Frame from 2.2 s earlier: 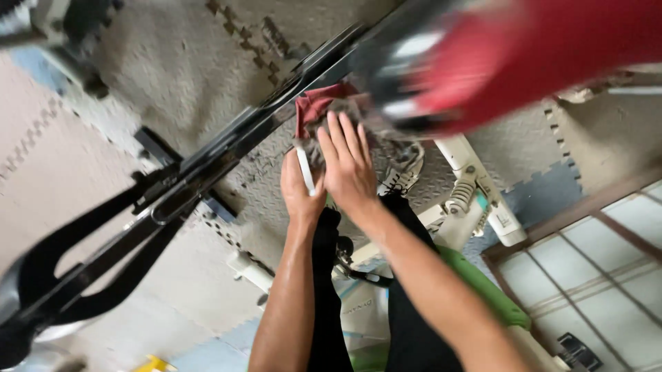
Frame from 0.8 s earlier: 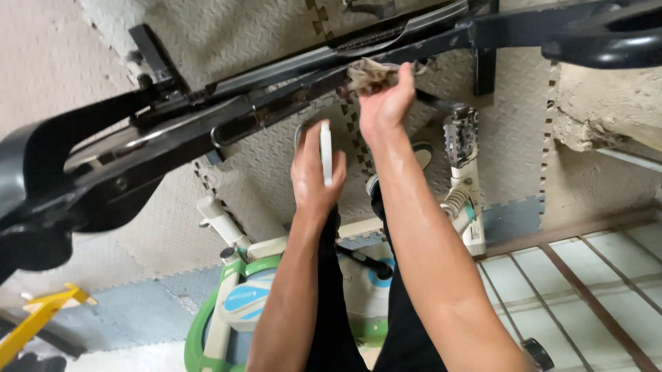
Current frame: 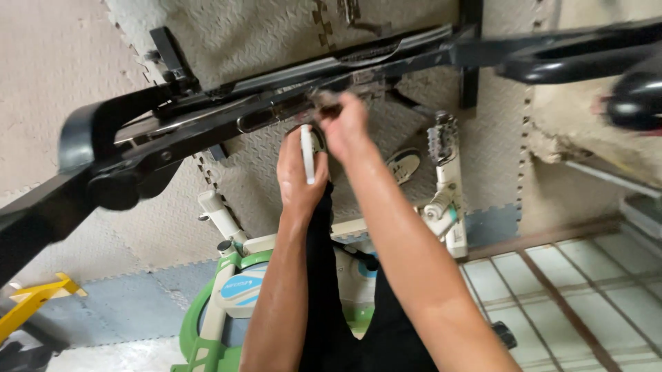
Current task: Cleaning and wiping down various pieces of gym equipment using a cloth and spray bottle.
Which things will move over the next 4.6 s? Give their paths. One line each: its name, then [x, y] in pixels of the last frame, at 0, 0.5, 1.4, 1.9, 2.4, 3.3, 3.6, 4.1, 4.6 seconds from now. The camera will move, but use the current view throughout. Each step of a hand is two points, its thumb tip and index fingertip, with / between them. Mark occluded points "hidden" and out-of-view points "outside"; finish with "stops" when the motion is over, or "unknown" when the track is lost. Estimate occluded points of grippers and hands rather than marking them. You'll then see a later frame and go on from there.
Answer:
green spray bottle with white trigger: [307, 154] [298, 209] outside outside outside outside outside outside outside
red and brown cleaning cloth: [327, 105] [351, 145] outside outside outside [242, 323] outside outside outside
left hand: [317, 153]/[306, 127] [306, 206]/[282, 175] outside outside outside outside outside outside outside
right hand: [341, 94]/[329, 91] [381, 144]/[366, 145] outside outside/[109, 365] outside [255, 331]/[224, 314] outside outside outside

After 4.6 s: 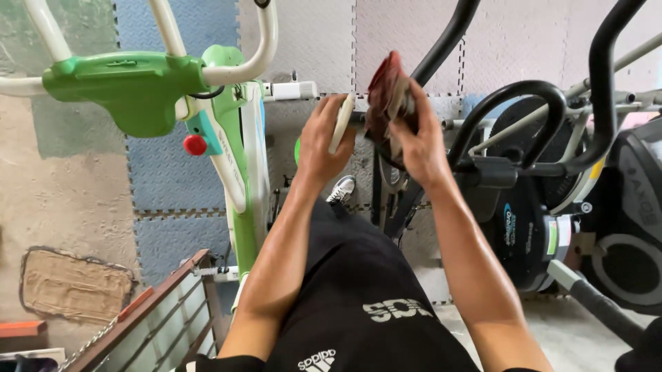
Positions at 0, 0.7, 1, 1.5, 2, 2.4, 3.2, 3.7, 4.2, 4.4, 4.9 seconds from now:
green spray bottle with white trigger: [326, 132] outside outside outside outside outside outside outside outside outside outside
red and brown cleaning cloth: [390, 103] outside outside outside outside outside outside outside outside outside outside
left hand: [346, 130]/[348, 97] outside outside outside outside outside outside outside outside outside outside
right hand: [392, 121]/[406, 78] [495, 15]/outside outside [524, 19]/outside [521, 1]/outside outside outside outside outside outside/[586, 6] outside

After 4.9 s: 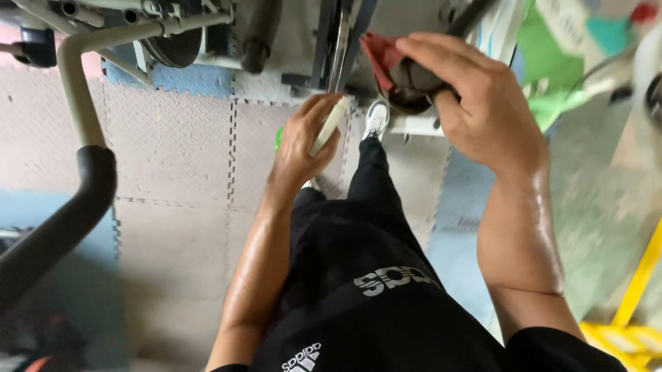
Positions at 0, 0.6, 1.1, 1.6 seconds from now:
green spray bottle with white trigger: [319, 129] [328, 158] [351, 165] [331, 150]
red and brown cleaning cloth: [398, 72] [374, 136] [390, 142] [363, 117]
left hand: [334, 130]/[343, 96] [343, 159]/[341, 129] [365, 161]/[353, 138] [346, 147]/[341, 128]
right hand: [450, 87]/[409, 47] [392, 155]/[380, 120] [404, 150]/[391, 128] [374, 127]/[365, 108]

